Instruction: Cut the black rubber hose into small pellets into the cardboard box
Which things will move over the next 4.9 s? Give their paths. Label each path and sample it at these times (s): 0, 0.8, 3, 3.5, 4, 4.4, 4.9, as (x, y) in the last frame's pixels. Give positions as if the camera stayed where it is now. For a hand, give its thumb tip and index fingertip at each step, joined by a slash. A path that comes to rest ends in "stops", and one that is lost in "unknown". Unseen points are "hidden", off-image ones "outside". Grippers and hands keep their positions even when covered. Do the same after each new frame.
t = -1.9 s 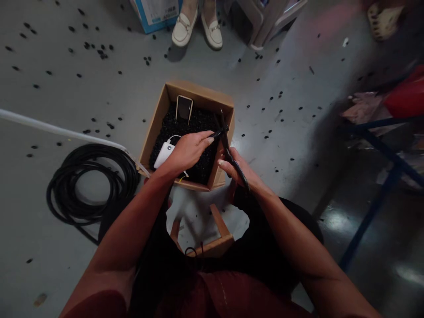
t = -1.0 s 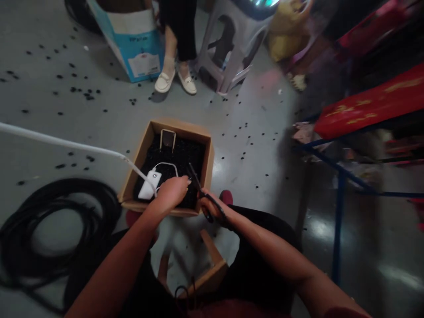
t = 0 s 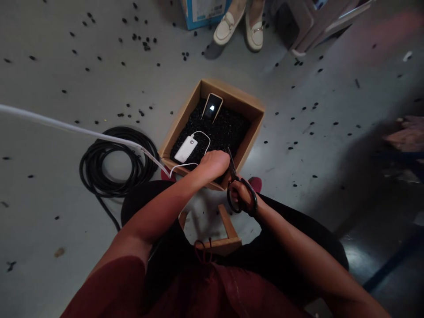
large black-handled scissors: (235, 178) (248, 159) hidden (243, 167) (254, 159) (250, 161) (251, 163)
coiled black rubber hose: (138, 168) (147, 166) (147, 168) (149, 167) stops
left hand: (226, 162)/(223, 163) (236, 139)/(239, 139) (229, 156)/(224, 159) (233, 150)/(238, 147) (237, 144)/(243, 136) (237, 145)/(243, 139) (238, 151)/(246, 151)
right hand: (230, 187)/(230, 179) (241, 164)/(239, 162) unknown

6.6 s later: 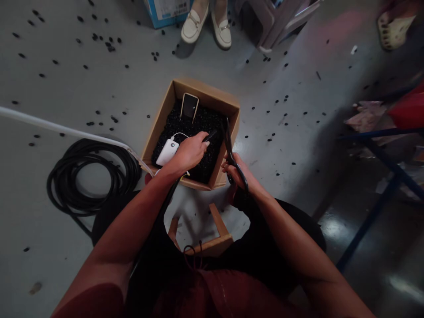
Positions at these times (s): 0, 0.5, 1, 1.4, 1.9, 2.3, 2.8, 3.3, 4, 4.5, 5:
large black-handled scissors: (230, 155) (226, 159) (227, 161) (226, 160) (223, 166) (222, 167) (232, 156) (228, 158) (226, 160) (222, 164) (222, 168)
left hand: (206, 144)/(209, 138) (210, 143)/(213, 138) (214, 149)/(216, 154) (214, 150)/(213, 156) (208, 155)/(205, 158) (204, 160)/(205, 159) (211, 147)/(215, 140) (212, 145)/(216, 145) (215, 151)/(215, 158) (211, 156)/(210, 163) (210, 157)/(207, 160)
right hand: (227, 167)/(225, 160) (222, 171)/(220, 163) (220, 170)/(220, 163) (222, 169)/(223, 167) (222, 174)/(222, 174) (221, 175)/(222, 176) (226, 164)/(225, 158) (223, 170)/(221, 163) (224, 171)/(221, 166) (221, 175)/(220, 172) (220, 177)/(219, 175)

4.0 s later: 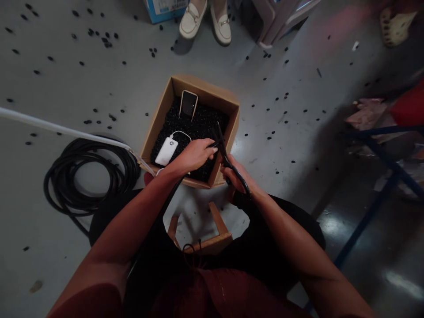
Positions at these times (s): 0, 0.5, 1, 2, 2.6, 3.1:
large black-handled scissors: (226, 158) (222, 162) (221, 166) (230, 157) (237, 186) (206, 185)
coiled black rubber hose: (118, 178) (118, 179) (116, 180) (112, 179) (81, 213) (62, 231)
left hand: (215, 149)/(215, 156) (210, 154)/(209, 161) (209, 155)/(206, 158) (216, 152)/(216, 151) (219, 203)/(215, 175) (170, 231)/(174, 214)
right hand: (223, 170)/(221, 164) (221, 173)/(219, 170) (220, 175)/(219, 173) (226, 167)/(224, 165) (227, 194)/(228, 181) (206, 192)/(207, 184)

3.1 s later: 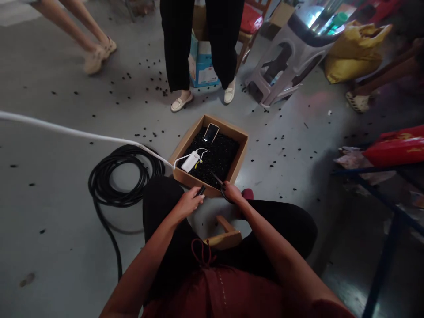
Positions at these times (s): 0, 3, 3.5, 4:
large black-handled scissors: (222, 185) (237, 215) (240, 218) (239, 219)
coiled black rubber hose: (144, 178) (139, 196) (145, 194) (150, 197)
left hand: (203, 196)/(204, 190) (224, 196)/(226, 189) (225, 199)/(226, 191) (229, 204)/(230, 196)
right hand: (222, 190)/(223, 186) (233, 219)/(233, 210) stops

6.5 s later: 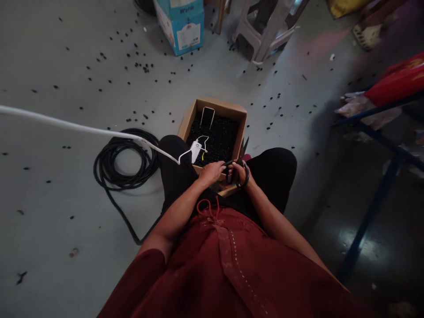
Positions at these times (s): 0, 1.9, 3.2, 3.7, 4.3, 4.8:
large black-handled scissors: (240, 163) (231, 168) (228, 170) stops
left hand: (224, 167)/(226, 165) (221, 159)/(222, 157) (218, 158)/(218, 157) (221, 162)/(222, 161) (220, 162)/(221, 165) (219, 163)/(220, 165)
right hand: (232, 163)/(235, 162) (226, 171)/(226, 170) (222, 173)/(224, 174) unknown

